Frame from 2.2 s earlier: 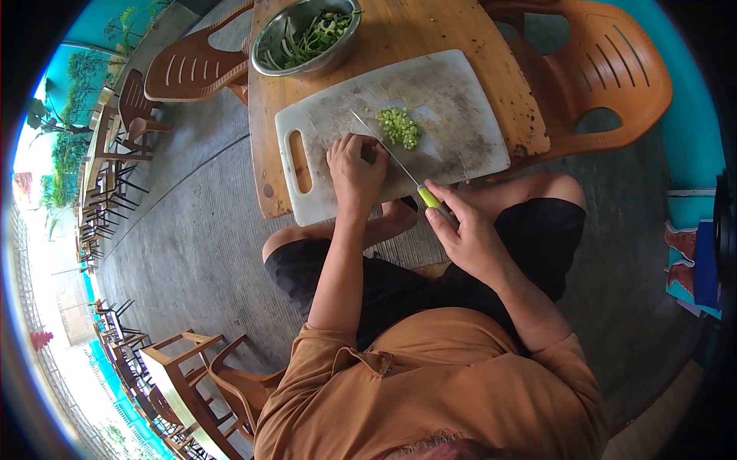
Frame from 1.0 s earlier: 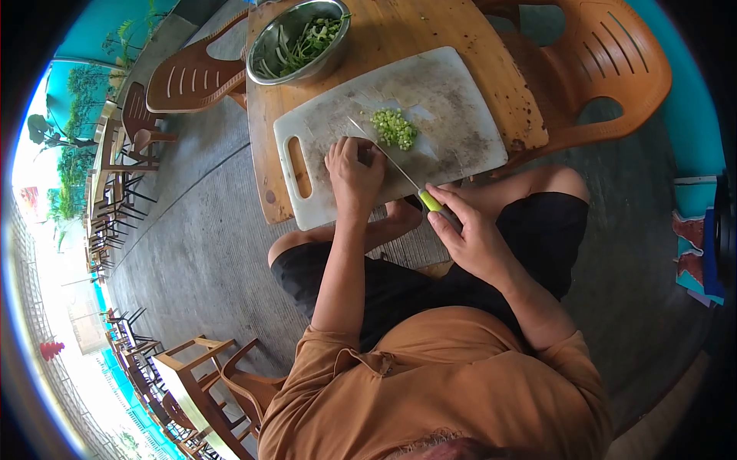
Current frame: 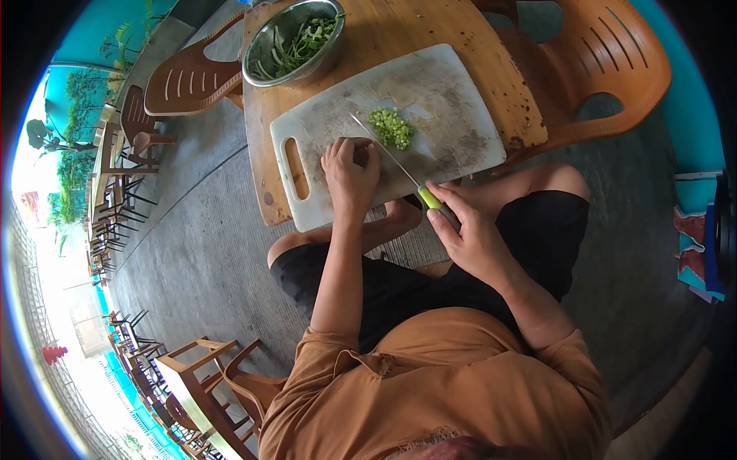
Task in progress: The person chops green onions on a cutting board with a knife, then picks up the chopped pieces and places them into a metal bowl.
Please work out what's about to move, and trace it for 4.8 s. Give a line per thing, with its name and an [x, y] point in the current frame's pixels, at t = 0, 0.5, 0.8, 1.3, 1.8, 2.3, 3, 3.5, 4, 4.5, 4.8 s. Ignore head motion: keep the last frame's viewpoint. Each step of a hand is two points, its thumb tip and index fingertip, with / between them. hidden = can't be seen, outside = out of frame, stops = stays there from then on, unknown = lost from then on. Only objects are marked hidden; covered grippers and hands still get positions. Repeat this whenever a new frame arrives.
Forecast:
kitchen knife with green and gray handle: [409, 176] [406, 179] [395, 167] [408, 177] [409, 180] [406, 176] [408, 180] [407, 180] [412, 178] [406, 178] [402, 175]
right hand: [431, 212]/[431, 183] [431, 215]/[430, 184] [420, 201]/[419, 174] [431, 212]/[430, 184] [432, 213]/[431, 185] [429, 212]/[429, 183] [431, 213]/[430, 186] [431, 214]/[430, 186] [436, 213]/[435, 185] [429, 213]/[428, 185] [426, 209]/[426, 182]

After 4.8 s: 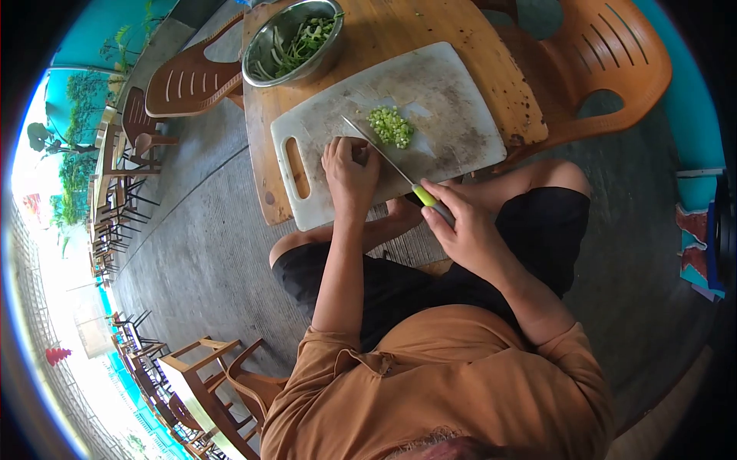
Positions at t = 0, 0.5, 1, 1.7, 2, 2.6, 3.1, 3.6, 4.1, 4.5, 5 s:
kitchen knife with green and gray handle: [402, 174] [414, 174] [411, 181] [416, 177] [414, 180] [409, 179] [410, 181] [416, 181] [408, 178] [414, 184] [419, 180]
right hand: [426, 208]/[425, 180] [437, 212]/[438, 183] [436, 217]/[435, 188] [439, 212]/[439, 185] [438, 214]/[436, 187] [433, 214]/[432, 186] [436, 216]/[436, 188] [440, 216]/[438, 189] [432, 212]/[432, 185] [439, 217]/[438, 188] [444, 217]/[442, 188]

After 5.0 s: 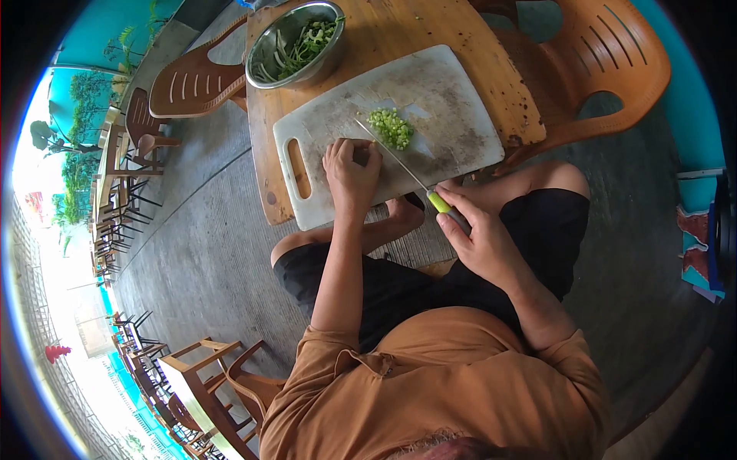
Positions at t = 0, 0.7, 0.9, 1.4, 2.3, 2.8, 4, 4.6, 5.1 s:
right hand: [442, 215]/[440, 187] [429, 206]/[429, 180] [432, 213]/[433, 187] unknown

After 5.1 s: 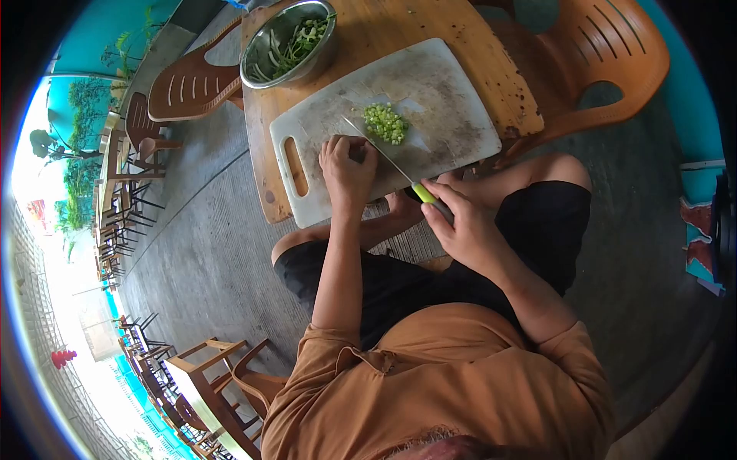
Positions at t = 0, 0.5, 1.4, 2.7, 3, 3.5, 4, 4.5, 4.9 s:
kitchen knife with green and gray handle: [402, 172] [407, 178] [412, 178] [404, 183] [409, 175] [409, 184] [412, 182] [413, 188] [414, 179]
right hand: [425, 204]/[426, 180] [430, 212]/[432, 185] [435, 213]/[435, 186] [427, 228]/[425, 196] [432, 213]/[426, 182] [437, 224]/[426, 193] [442, 216]/[429, 192] [439, 226]/[433, 198] [445, 215]/[434, 188]

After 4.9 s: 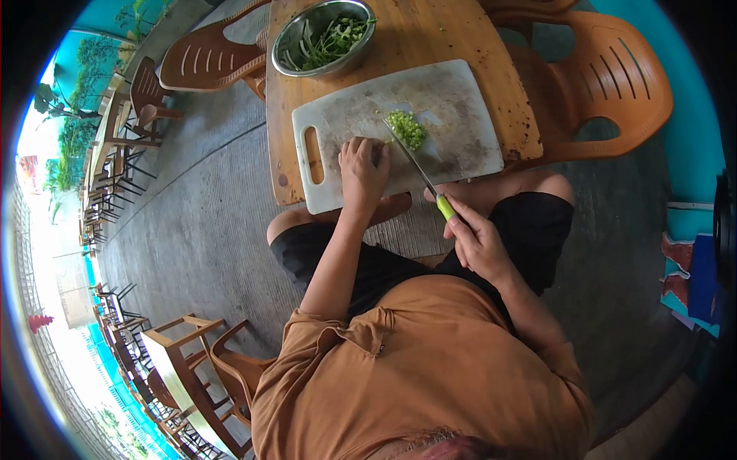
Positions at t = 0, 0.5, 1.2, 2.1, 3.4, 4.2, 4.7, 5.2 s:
kitchen knife with green and gray handle: [428, 184] [427, 185] [412, 175] [428, 169] [432, 156] [447, 167] [449, 172] [451, 182]
left hand: [385, 147]/[380, 143] [387, 146]/[382, 143] [385, 145]/[382, 141] [381, 146]/[377, 144] [394, 143]/[402, 125] [396, 125]/[401, 114] [395, 118]/[397, 109] [383, 138]/[377, 129]
right hand: [451, 218]/[443, 194] [450, 219]/[443, 194] [431, 208]/[430, 182] [446, 205]/[441, 181] [451, 201]/[450, 166] [465, 215]/[465, 178] [470, 221]/[470, 186] [473, 217]/[467, 191]

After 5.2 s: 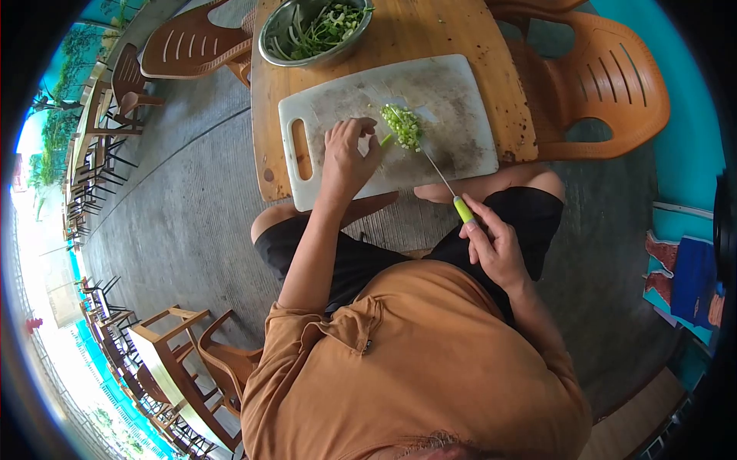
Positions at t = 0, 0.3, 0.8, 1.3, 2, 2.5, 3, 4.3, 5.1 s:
kitchen knife with green and gray handle: [447, 185] [435, 195] [426, 200] [427, 200] [418, 193] [423, 196] [410, 182] [423, 197] [422, 188]
short green onion stalk piece: [386, 139] [377, 145] [374, 150] [371, 153] [369, 153] [370, 152] [370, 153] [368, 152] hidden
left hand: [376, 136]/[371, 126] [386, 143]/[381, 138] stops
right hand: [468, 222]/[462, 194] [455, 233]/[448, 204] [446, 238]/[441, 210] [448, 237]/[443, 208] [437, 229]/[435, 197] [442, 234]/[438, 204] [428, 221]/[426, 190] [442, 234]/[438, 207] [439, 227]/[436, 198]

